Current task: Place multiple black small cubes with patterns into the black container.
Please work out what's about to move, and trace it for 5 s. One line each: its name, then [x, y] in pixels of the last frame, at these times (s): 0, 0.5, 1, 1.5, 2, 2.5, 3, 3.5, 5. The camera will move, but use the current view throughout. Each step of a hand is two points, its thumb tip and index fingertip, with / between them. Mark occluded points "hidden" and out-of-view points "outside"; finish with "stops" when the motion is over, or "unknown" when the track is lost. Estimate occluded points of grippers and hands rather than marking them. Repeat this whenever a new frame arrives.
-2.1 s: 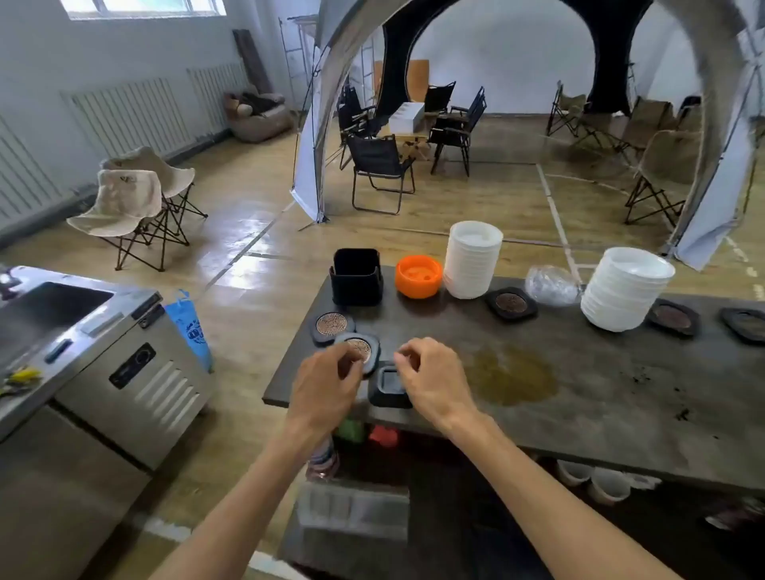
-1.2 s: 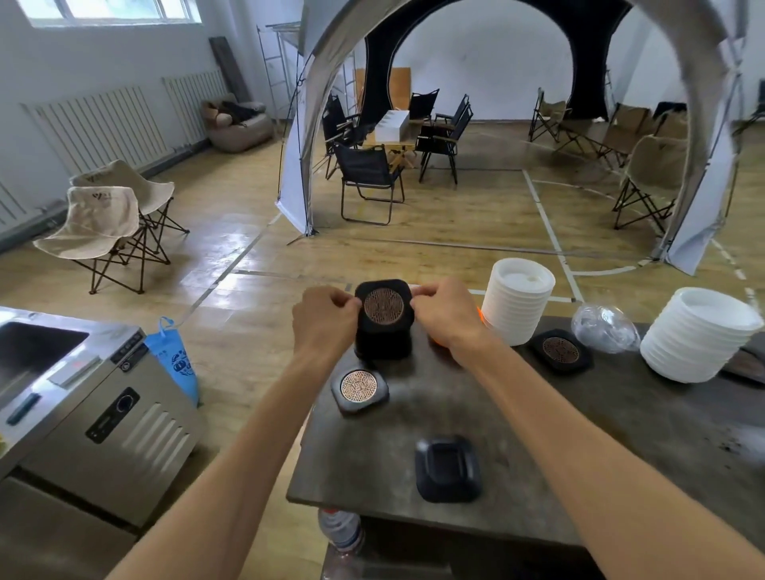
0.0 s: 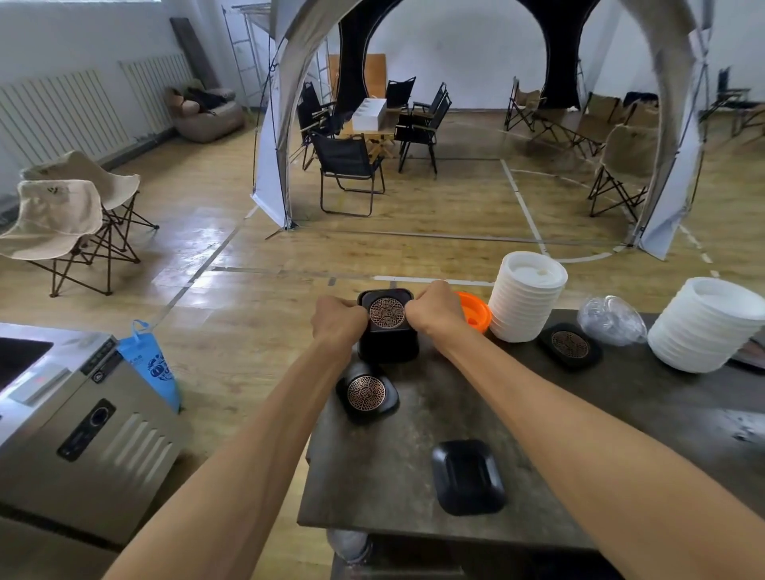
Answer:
black square coaster with copper pattern: [366, 392] [366, 392] [371, 392] [385, 382] [401, 366] [389, 305] [386, 311] [384, 324] [385, 319]
left hand: [361, 317]/[365, 312] [367, 317]/[360, 325] [361, 383]/[351, 361] [365, 384]/[366, 385] [385, 376]/[388, 383] [361, 302]/[368, 311] [353, 312]/[350, 322] [359, 310]/[349, 318] [557, 371]/[569, 352]
right hand: [413, 311]/[413, 306] [401, 312]/[407, 307] [411, 378]/[409, 379] [406, 398]/[401, 413] [430, 359]/[439, 355] [408, 302]/[412, 308] [410, 306]/[419, 304] [404, 318]/[407, 322] [587, 353]/[588, 358]

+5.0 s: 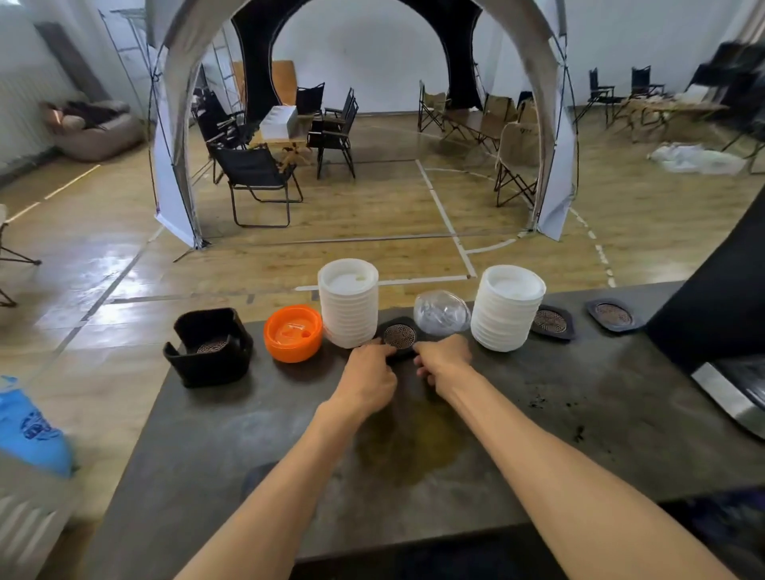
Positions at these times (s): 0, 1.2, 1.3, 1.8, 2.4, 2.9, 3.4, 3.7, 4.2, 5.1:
black square coaster with copper pattern: [400, 337] [363, 370] [314, 359] [179, 323] [185, 336] [185, 347] [203, 346] stops
black square coaster with copper pattern: [550, 322] [550, 322] [550, 322] [550, 322] [550, 322] [550, 322] [550, 322] [550, 322] [582, 332] [649, 328]
left hand: [379, 371]/[398, 350] [331, 352]/[342, 363] [283, 348]/[295, 360] [164, 326]/[166, 324] [180, 334]/[163, 318] [177, 346]/[172, 329] [411, 346]/[421, 341] [584, 368]/[581, 362] [580, 357]/[583, 340] [626, 328]/[623, 333]
right hand: [417, 348]/[421, 352] [395, 360]/[392, 375] [348, 359]/[343, 372] [226, 322]/[218, 333] [232, 333]/[232, 343] [225, 343]/[235, 349] [465, 342]/[458, 354] [627, 354]/[613, 359] [630, 344]/[618, 340] [684, 318]/[672, 324]

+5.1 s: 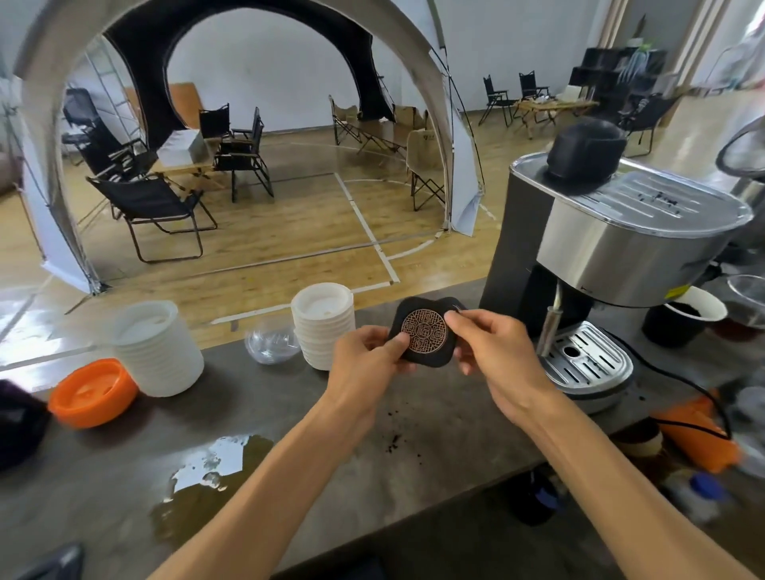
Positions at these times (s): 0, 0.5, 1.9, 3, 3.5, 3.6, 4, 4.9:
black square coaster with copper pattern: [424, 331] [105, 349] outside outside stops
black square coaster with copper pattern: [446, 314] [446, 314] [446, 314] [446, 314] [442, 310] [440, 312] [427, 311] outside
left hand: [403, 335]/[405, 340] [15, 365]/[34, 357] outside [352, 355]/[362, 351] [430, 333]/[435, 332] [429, 332]/[434, 328] [404, 319]/[414, 292] outside
right hand: [447, 318]/[441, 325] [132, 334]/[133, 347] [1, 409]/outside [403, 329]/[400, 350] [447, 325]/[453, 309] [447, 323]/[452, 311] [455, 316]/[461, 301] outside

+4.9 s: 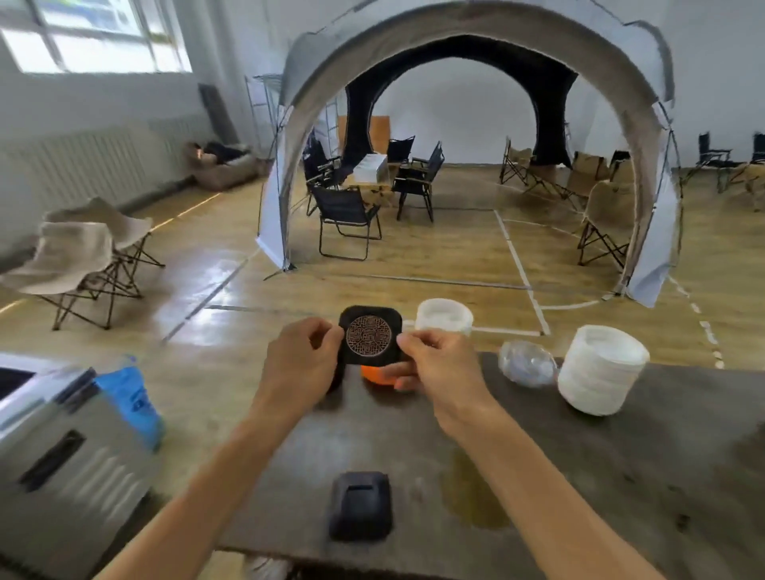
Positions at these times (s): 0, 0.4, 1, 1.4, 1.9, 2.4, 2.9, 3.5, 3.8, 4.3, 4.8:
black square coaster with copper pattern: [369, 336] [300, 337] [308, 335] [305, 306] [306, 339] [306, 349] stops
black square coaster with copper pattern: [361, 505] [361, 505] [361, 505] [361, 505] [361, 505] [361, 505] [360, 504] [360, 473] [357, 456] [350, 460] [317, 398]
left hand: [335, 325]/[340, 341] [278, 333]/[276, 348] [288, 333]/[286, 347] [283, 316]/[288, 325] [290, 335]/[288, 346] [282, 340]/[275, 355] [354, 518]/[350, 463] [338, 494]/[331, 474] [320, 464]/[320, 455] [329, 456]/[334, 437] [299, 400]/[295, 398]
right hand: [401, 338]/[394, 344] [321, 336]/[328, 335] [332, 332]/[335, 335] [318, 309]/[318, 314] [339, 332]/[332, 333] [342, 340]/[338, 344] [373, 482]/[385, 468] [385, 453]/[382, 480] [376, 472]/[383, 466] [359, 472]/[374, 443] [337, 392]/[341, 400]

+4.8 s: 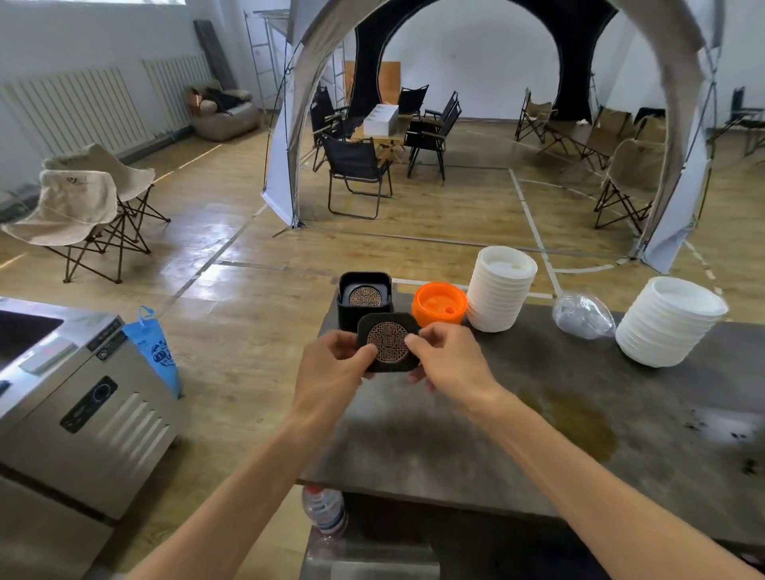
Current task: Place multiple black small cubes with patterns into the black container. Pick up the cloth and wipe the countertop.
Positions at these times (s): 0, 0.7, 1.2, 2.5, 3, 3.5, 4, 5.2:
black square coaster with copper pattern: [388, 342] [365, 297] [367, 297] [361, 286] stops
left hand: [371, 343]/[366, 341] [346, 286]/[341, 305] [349, 284]/[340, 302] [338, 301]/[346, 308] [375, 299]/[358, 274] [590, 521]/[585, 475] outside outside/[551, 560]
right hand: [409, 336]/[412, 344] [384, 291]/[393, 293] [390, 288]/[395, 292] [378, 296]/[382, 296] [416, 299]/[411, 309] [629, 495]/[618, 487] outside outside/[594, 566]

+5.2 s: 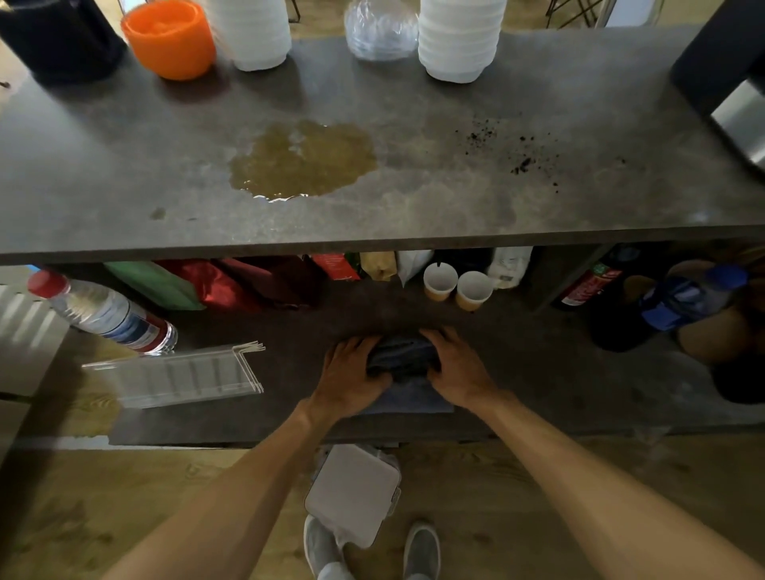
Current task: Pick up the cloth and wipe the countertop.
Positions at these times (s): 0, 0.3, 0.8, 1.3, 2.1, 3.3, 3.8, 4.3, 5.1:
blue-gray cloth: [404, 372] [405, 372] [369, 332] [285, 157] [281, 185] [245, 190] [255, 224] [280, 225] [275, 188]
left hand: [387, 373]/[379, 334] [375, 353]/[379, 346] [304, 297]/[308, 264] [240, 93]/[205, 42] [264, 127]/[276, 85] [231, 128]/[226, 86] [237, 234]/[219, 140] [246, 274]/[243, 177] [203, 229]/[250, 156]
right hand: [428, 367]/[421, 332] [430, 344]/[430, 344] [426, 296]/[413, 249] [316, 66]/[330, 37] [266, 107]/[295, 85] [236, 120]/[250, 105] [247, 226]/[257, 139] [297, 286]/[286, 190] [307, 213]/[280, 147]

